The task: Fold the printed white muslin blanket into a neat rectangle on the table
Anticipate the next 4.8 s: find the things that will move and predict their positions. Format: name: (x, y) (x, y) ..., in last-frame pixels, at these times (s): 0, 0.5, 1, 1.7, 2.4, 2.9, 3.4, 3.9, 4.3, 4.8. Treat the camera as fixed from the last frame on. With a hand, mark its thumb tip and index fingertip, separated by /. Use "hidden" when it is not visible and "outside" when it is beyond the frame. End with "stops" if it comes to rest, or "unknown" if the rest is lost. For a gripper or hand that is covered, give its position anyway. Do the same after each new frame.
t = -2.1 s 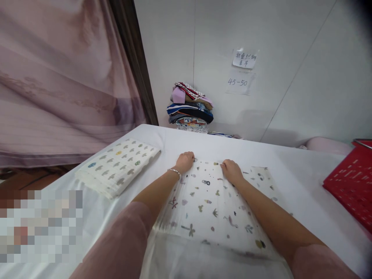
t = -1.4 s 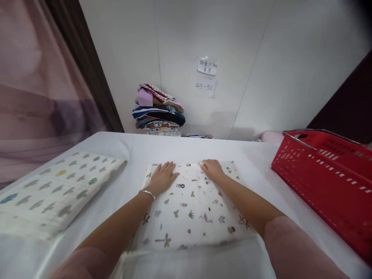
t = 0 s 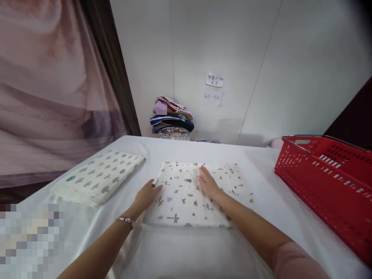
white muslin blanket with small mixed prints: (196, 194) (197, 195) (217, 186) (235, 191) (232, 190) (225, 189) (208, 187) (200, 191) stops
left hand: (161, 185)/(154, 180) (165, 184)/(165, 188) (234, 168)/(230, 167) (238, 207)/(236, 197) (232, 200)/(230, 192) (205, 183)/(200, 172) (184, 181)/(174, 176) (176, 176)/(175, 171) (184, 206)/(184, 201) (183, 208)/(184, 202)
right hand: (199, 177)/(199, 168) (201, 176)/(203, 172) (220, 168)/(210, 167) (243, 180)/(239, 177) (240, 178)/(246, 168) (241, 200)/(244, 185) (242, 174)/(240, 170) (243, 195)/(240, 192) (239, 201)/(232, 195) (244, 193)/(239, 192)

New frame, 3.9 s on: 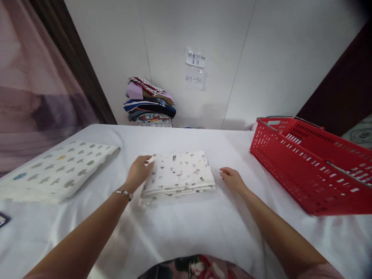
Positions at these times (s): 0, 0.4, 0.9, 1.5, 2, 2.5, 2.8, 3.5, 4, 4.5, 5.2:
left hand: (153, 163)/(152, 158) (160, 191)/(161, 186) (159, 192)/(160, 187) (153, 191)/(153, 188) stops
right hand: (219, 175)/(217, 173) (215, 180)/(209, 176) (219, 173)/(215, 173) (210, 182)/(206, 178) (211, 179)/(207, 179) (214, 182)/(209, 179) (213, 182)/(207, 180) (219, 187)/(211, 181) stops

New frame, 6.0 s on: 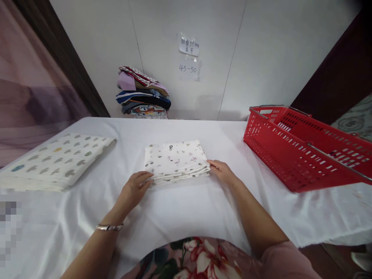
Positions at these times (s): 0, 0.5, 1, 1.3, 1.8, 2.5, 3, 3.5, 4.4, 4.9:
left hand: (152, 180)/(153, 176) (152, 180)/(153, 176) (151, 180)/(153, 176) (152, 180)/(153, 176) (150, 181)/(152, 177) (152, 182)/(153, 177) (181, 189)/(184, 183) (205, 182)/(197, 169) (194, 179)/(198, 175) (161, 179)/(162, 173)
right hand: (212, 168)/(205, 162) (212, 168)/(206, 164) (210, 169)/(206, 164) (210, 168)/(205, 164) (213, 175)/(206, 172) (212, 171)/(207, 167) (210, 164)/(205, 159) (207, 159)/(203, 155) (210, 168)/(205, 166) (209, 172)/(205, 170)

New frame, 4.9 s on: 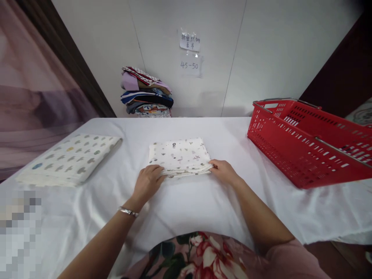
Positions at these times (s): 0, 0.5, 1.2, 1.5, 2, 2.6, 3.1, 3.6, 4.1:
left hand: (165, 175)/(165, 170) (152, 177)/(157, 171) (151, 185)/(157, 179) (145, 184)/(151, 176) (143, 185)/(149, 178) (144, 184)/(148, 175) (147, 182)/(150, 174) (163, 176)/(166, 175) (160, 177)/(163, 177)
right hand: (212, 169)/(208, 167) (211, 174)/(207, 168) (217, 170)/(213, 166) (213, 172)/(210, 167) (210, 175)/(208, 170) (211, 176)/(208, 168) (209, 175)/(206, 167) (185, 172)/(184, 174) (185, 173)/(186, 176)

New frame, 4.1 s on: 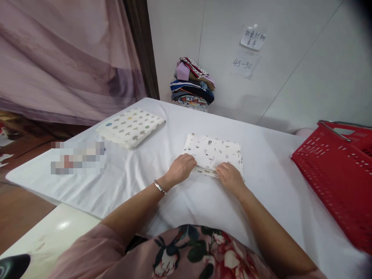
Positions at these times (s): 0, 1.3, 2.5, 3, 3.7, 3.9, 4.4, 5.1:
white muslin blanket with small mixed prints: (212, 155) (209, 156) (211, 157) (199, 150) stops
left hand: (195, 165)/(196, 166) (198, 165)/(199, 157) (196, 144)/(187, 136) (188, 131)/(180, 131) (202, 132)/(200, 128) (201, 142)/(201, 140) (217, 170)/(218, 168) (222, 171)/(224, 167)
right hand: (218, 170)/(217, 173) (222, 157)/(221, 149) (229, 157)/(230, 152) (226, 154)/(228, 148) (224, 161)/(223, 158) (226, 161)/(223, 158) (228, 171)/(225, 167) (230, 172)/(226, 172)

